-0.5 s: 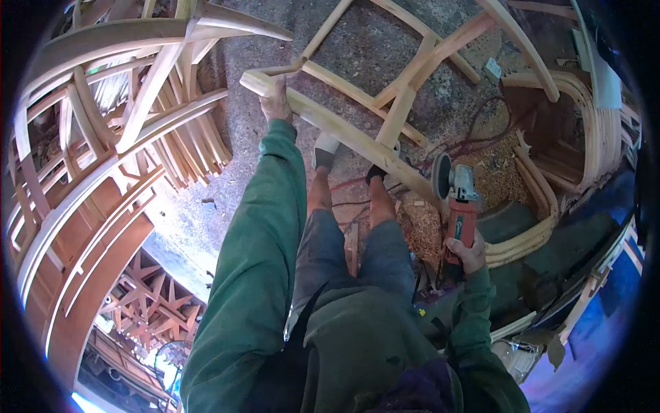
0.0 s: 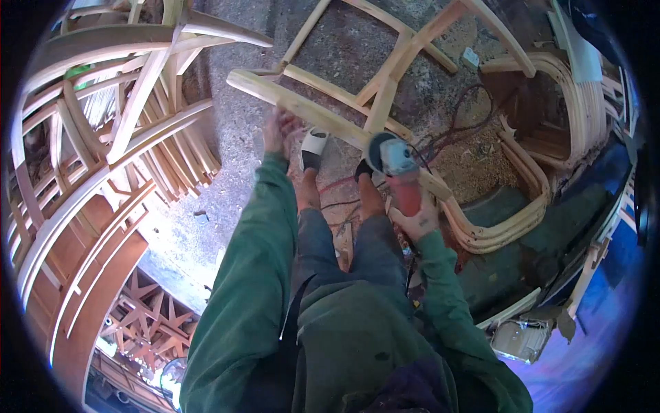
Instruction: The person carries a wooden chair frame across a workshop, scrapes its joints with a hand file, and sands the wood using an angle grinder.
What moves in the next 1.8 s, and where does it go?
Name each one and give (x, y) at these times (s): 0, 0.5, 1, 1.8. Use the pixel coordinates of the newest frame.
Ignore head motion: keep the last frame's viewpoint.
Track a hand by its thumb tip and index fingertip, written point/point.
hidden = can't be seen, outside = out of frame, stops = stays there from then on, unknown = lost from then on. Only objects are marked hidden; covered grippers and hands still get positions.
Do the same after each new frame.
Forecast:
red and silver angle grinder: (400, 173) (395, 186) (427, 199) (363, 177)
left hand: (274, 109)/(287, 110) (299, 185)/(303, 189) (296, 181)/(296, 182) (239, 179)/(242, 180)
right hand: (393, 209)/(411, 186) (393, 214)/(413, 191) (407, 225)/(426, 214) (344, 206)/(369, 194)

